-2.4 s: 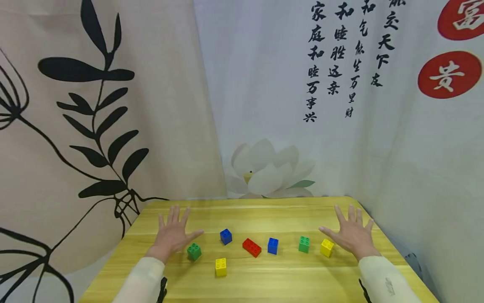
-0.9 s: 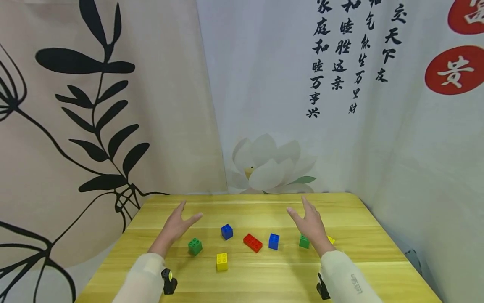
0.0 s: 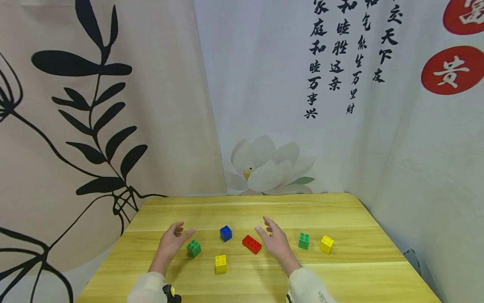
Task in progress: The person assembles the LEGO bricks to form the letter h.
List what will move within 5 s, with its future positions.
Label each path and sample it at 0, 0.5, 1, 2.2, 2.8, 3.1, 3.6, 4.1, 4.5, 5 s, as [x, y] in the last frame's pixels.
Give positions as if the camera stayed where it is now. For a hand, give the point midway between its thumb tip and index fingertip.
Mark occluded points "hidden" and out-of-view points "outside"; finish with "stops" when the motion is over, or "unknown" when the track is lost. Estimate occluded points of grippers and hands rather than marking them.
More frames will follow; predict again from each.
green square brick: [194, 248] [194, 248] [194, 248] [194, 247] [192, 247] [193, 247] [196, 245] [206, 245] [214, 251] [217, 255]
left hand: [184, 225] [184, 236] [185, 244] [189, 247] [187, 246] [187, 244] [191, 242] [202, 243] [210, 247] [213, 252]
right hand: [255, 221] [238, 237] [225, 249] [218, 260] stops

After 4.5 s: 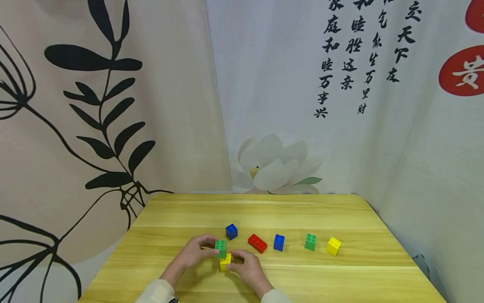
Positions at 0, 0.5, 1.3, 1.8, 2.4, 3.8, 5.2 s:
left hand: [216, 245] [219, 250] [220, 250] [221, 251] [219, 251] [242, 212] [271, 230]
right hand: [223, 259] [223, 259] [223, 259] [224, 258] [229, 257] [282, 228] [314, 237]

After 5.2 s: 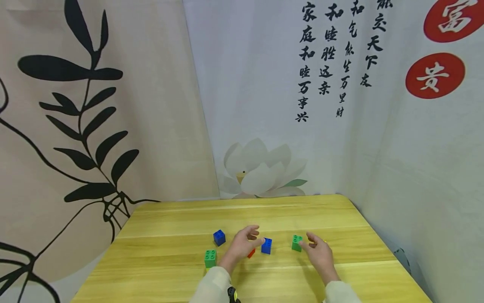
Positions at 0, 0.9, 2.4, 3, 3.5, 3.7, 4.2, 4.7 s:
blue square brick: [267, 246] [267, 245] [271, 247] [267, 240] [274, 242] [277, 243] [282, 245] [284, 247]
green square brick: [297, 243] [298, 242] [291, 248] [285, 252] [284, 254] [284, 255] [283, 258] [283, 259]
left hand: [258, 233] [263, 236] [266, 244] [262, 237] [269, 239] [272, 240] [278, 242] [280, 245]
right hand: [299, 238] [295, 240] [289, 246] [284, 249] stops

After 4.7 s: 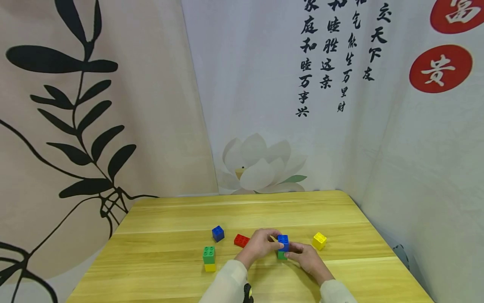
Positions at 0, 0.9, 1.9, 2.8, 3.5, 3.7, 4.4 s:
left hand: [279, 241] [279, 241] [279, 241] [278, 240] [272, 228] [269, 225] [248, 212]
right hand: [281, 249] [280, 250] [280, 250] [280, 249] [282, 238] [282, 234] [279, 222]

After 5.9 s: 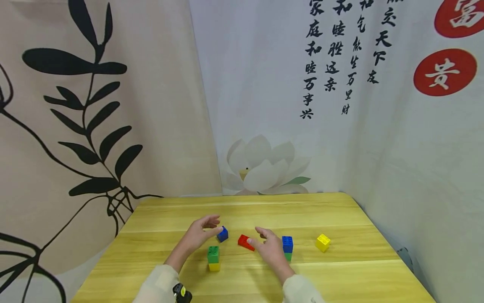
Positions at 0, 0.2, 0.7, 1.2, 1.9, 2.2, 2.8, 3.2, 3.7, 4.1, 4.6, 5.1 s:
green square brick: [213, 254] [213, 254] [213, 254] [213, 254] [213, 254] [213, 254] [214, 254] [216, 253] [226, 251] [241, 249] [257, 246] [266, 245]
yellow square brick: [214, 267] [214, 267] [214, 267] [214, 267] [214, 267] [214, 266] [215, 267] [217, 266] [227, 263] [241, 260] [257, 258] [266, 256]
long red brick: [247, 242] [247, 241] [247, 241] [247, 242] [246, 242] [247, 242] [244, 243] [240, 235] [240, 219] [260, 214] [279, 219] [281, 228]
left hand: [217, 221] [213, 225] [207, 238] [207, 247] [208, 249] [209, 250] [209, 250] [212, 250] [221, 247] [236, 245] [253, 243] [261, 241]
right hand: [246, 233] [246, 237] [246, 242] [247, 241] [248, 243] [248, 244] [245, 245] [240, 237] [243, 220] [262, 214] [280, 219] [282, 227]

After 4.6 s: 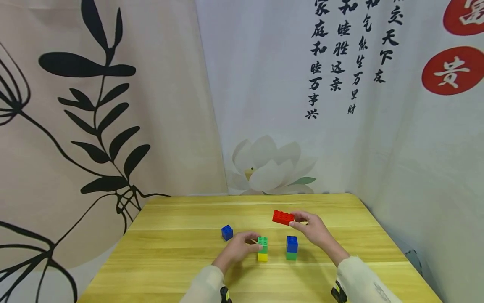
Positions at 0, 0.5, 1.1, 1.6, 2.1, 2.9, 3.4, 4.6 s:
green square brick: [262, 245] [271, 244] [275, 244] [276, 245] stops
yellow square brick: [262, 257] [271, 255] [274, 255] stops
long red brick: [284, 218] [286, 227] [283, 231] [282, 235] stops
left hand: [258, 242] [267, 240] [270, 239] [271, 241] [272, 241] [273, 236] stops
right hand: [285, 218] [287, 226] [285, 230] [283, 233] stops

